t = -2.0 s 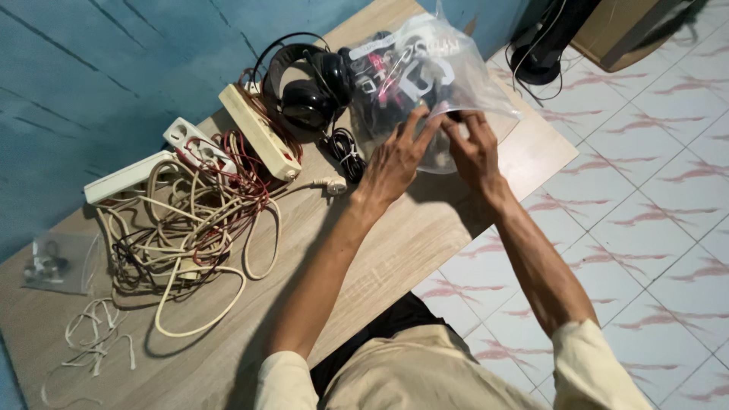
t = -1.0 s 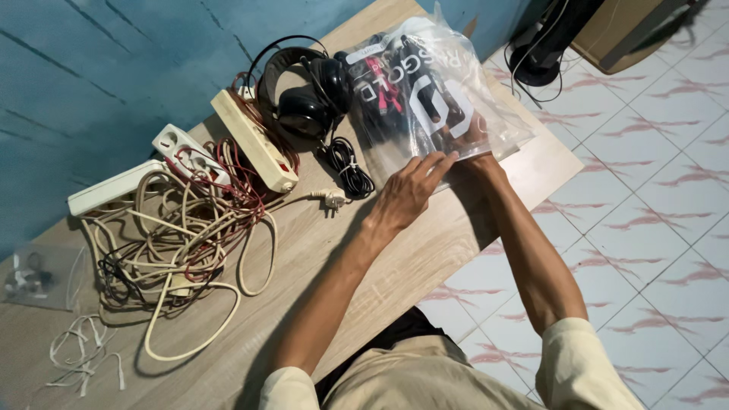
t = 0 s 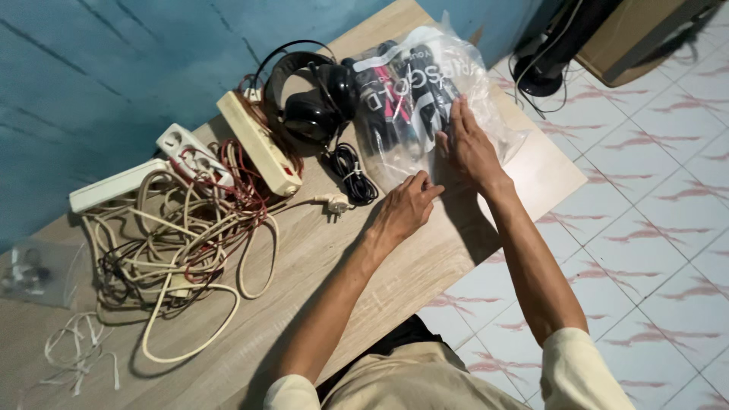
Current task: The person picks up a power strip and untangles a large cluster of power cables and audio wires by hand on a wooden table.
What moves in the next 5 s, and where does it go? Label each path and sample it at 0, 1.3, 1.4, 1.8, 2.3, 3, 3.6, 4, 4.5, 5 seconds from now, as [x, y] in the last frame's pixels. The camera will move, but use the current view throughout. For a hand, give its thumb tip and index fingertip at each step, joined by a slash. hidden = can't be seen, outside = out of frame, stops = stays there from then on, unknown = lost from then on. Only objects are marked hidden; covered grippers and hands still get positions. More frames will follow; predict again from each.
large clear printed plastic bag: [424, 102] [408, 83] [408, 84] [406, 105] stops
left hand: [430, 200]/[441, 188] [428, 198]/[429, 173] [426, 199]/[433, 175] [385, 215]/[397, 197] [205, 305]/[192, 287] [142, 344]/[130, 337] [130, 324]/[126, 316] [173, 297]/[163, 289] [208, 298]/[201, 288] [268, 297]/[268, 291]
right hand: [440, 134]/[457, 99] [426, 114]/[438, 87] [430, 116]/[442, 92] [443, 120]/[445, 96] [294, 232]/[293, 224] [179, 282]/[187, 272] [234, 291]/[217, 277] [287, 235]/[271, 228] [265, 230]/[258, 218] [275, 241]/[271, 243]

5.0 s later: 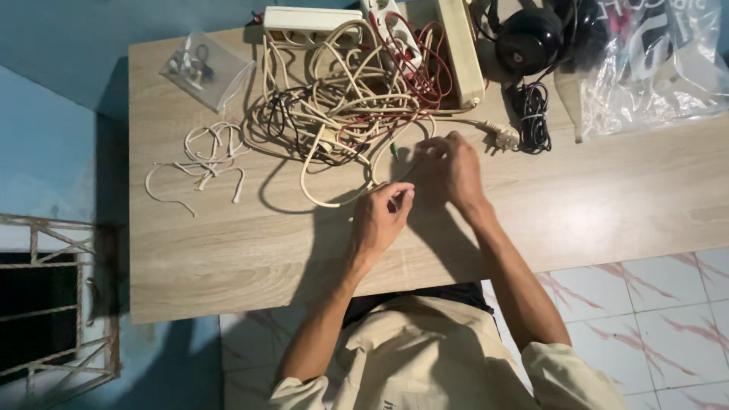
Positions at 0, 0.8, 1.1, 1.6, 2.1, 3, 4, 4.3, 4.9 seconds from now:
tangle of cream, red and black cables: [339, 102] [339, 102] [339, 102] [339, 102] [339, 102] [347, 104] [356, 105] stops
black audio splitter with red and green plugs: [387, 139] [401, 148] [407, 161] [403, 138] [395, 137] [384, 137] [414, 130] stops
left hand: [411, 193]/[410, 187] [400, 184]/[397, 165] [397, 159]/[398, 141] [398, 131]/[398, 132] [386, 150]/[383, 136] [370, 147]/[363, 143] [404, 113]/[405, 81] [401, 106]/[401, 75] [398, 107]/[399, 69]
right hand: [434, 143]/[426, 142] [418, 181]/[428, 179] [413, 185]/[425, 178] [411, 169]/[418, 167] [402, 131]/[399, 140] [392, 142]/[391, 135] [414, 138]/[420, 135] [412, 137]/[420, 131] [418, 132]/[422, 135]

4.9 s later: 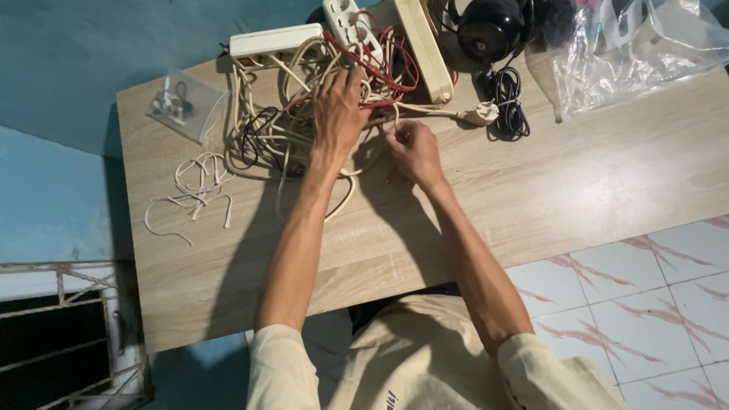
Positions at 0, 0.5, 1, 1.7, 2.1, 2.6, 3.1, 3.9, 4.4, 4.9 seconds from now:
tangle of cream, red and black cables: [316, 115] [314, 116] [314, 115] [308, 123] [307, 145] stops
black audio splitter with red and green plugs: [382, 130] [389, 154] [388, 143] [395, 171] [392, 223] [398, 243] [396, 253] [399, 257] stops
left hand: [364, 110]/[357, 73] [375, 135]/[373, 107] [377, 130]/[379, 125] [376, 152]/[377, 141] [383, 230]/[377, 224] [369, 252]/[362, 251] [358, 279]/[354, 262] [371, 285]/[371, 260] [375, 282]/[369, 261] [409, 282]/[405, 251]
right hand: [387, 133]/[393, 135] [395, 164]/[402, 157] [385, 147]/[393, 150] [408, 178]/[410, 171] [408, 218]/[407, 223] [434, 232]/[440, 224] [407, 297]/[400, 263] [396, 290]/[396, 256] [428, 282]/[430, 252] [420, 289]/[411, 254]

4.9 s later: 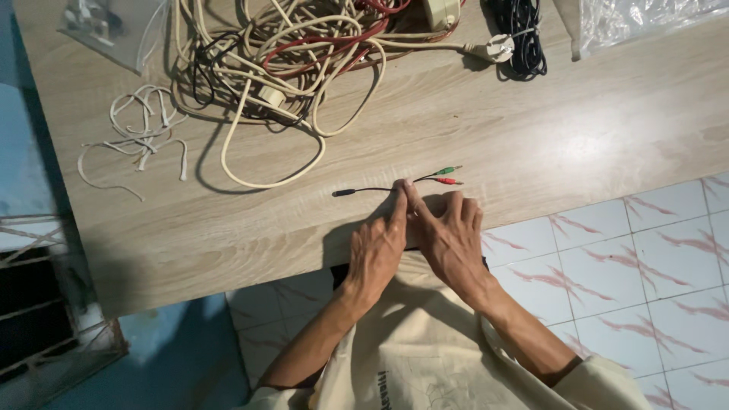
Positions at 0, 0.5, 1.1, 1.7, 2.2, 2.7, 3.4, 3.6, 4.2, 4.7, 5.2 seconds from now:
black audio splitter with red and green plugs: [399, 187] [402, 189] [395, 194] [403, 182] [413, 193] [412, 192] [431, 182] [433, 180] [421, 188] [419, 184] [408, 188]
left hand: [404, 216]/[401, 182] [379, 221]/[375, 193] [359, 208]/[348, 200] [363, 197]/[358, 186] [384, 215]/[407, 207] [394, 233]/[402, 225] [429, 189]/[424, 182] [431, 187]/[426, 179] [411, 197]/[404, 185] [410, 189]/[406, 185] [396, 192]/[393, 184]
right hand: [417, 222]/[408, 185] [426, 211]/[422, 182] [447, 194]/[437, 179] [448, 192]/[436, 177] [442, 194]/[436, 179] [440, 195]/[436, 179] [446, 192]/[443, 172] [447, 194]/[444, 173] [448, 192]/[442, 177] [452, 195]/[439, 175] [434, 198]/[426, 182]

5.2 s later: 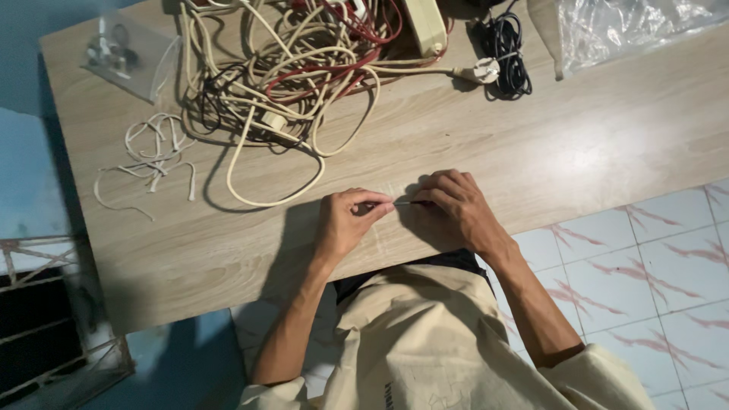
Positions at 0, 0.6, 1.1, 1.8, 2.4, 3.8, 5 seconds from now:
black audio splitter with red and green plugs: [402, 203] [337, 202] [295, 195] [287, 186] [298, 171] [323, 196] [329, 203]
short thin twist tie: hidden hidden hidden hidden [131, 171] [315, 188] [320, 182]
left hand: [390, 207]/[387, 199] [320, 216]/[314, 206] [296, 203]/[293, 192] [205, 192]/[198, 186] [136, 171]/[132, 170] [294, 192]/[295, 182] [295, 176]/[292, 165]
right hand: [427, 211]/[418, 197] [361, 202]/[358, 196] [308, 202]/[305, 193] [300, 187]/[298, 179] [316, 176]/[315, 167] [337, 201]/[333, 192] [342, 203]/[340, 197]

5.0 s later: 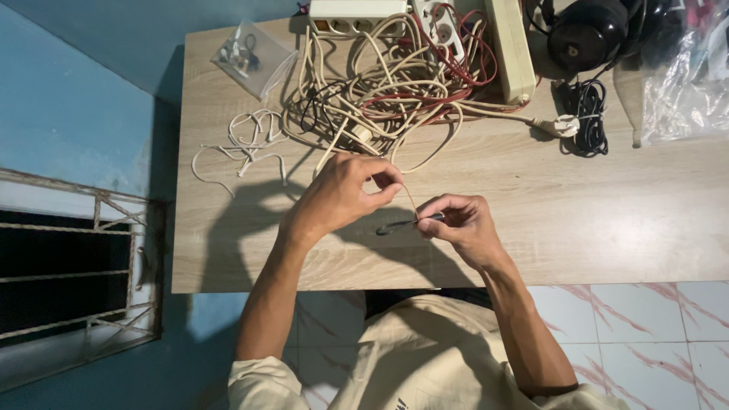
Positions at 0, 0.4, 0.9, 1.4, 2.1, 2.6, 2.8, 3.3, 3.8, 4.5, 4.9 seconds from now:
black audio splitter with red and green plugs: [410, 222] [416, 206] [414, 214] [424, 216] [424, 221] [434, 213] [431, 215] [429, 222] [432, 218] [439, 239] [440, 238]
short thin twist tie: [411, 200] [418, 209] [412, 224] [427, 219] [419, 215] [431, 214] [427, 215] [428, 220] [429, 216] [434, 224] [437, 224]
left hand: [397, 189]/[396, 179] [397, 224]/[398, 215] [400, 242]/[400, 235] [419, 232]/[419, 219] [407, 212]/[408, 203] [420, 230]/[419, 230] [424, 229]/[421, 221] [422, 216]/[420, 211] [422, 208]/[420, 204] [430, 218]/[432, 216] [429, 223]/[423, 205]
right hand: [422, 224]/[422, 219] [432, 208]/[431, 204] [426, 218]/[425, 214] [436, 216]/[439, 217] [436, 226]/[439, 224] [442, 215]/[446, 209] [434, 219]/[440, 213] [433, 227]/[435, 220] [434, 227]/[454, 204] [440, 233]/[436, 222] [450, 226]/[445, 217]

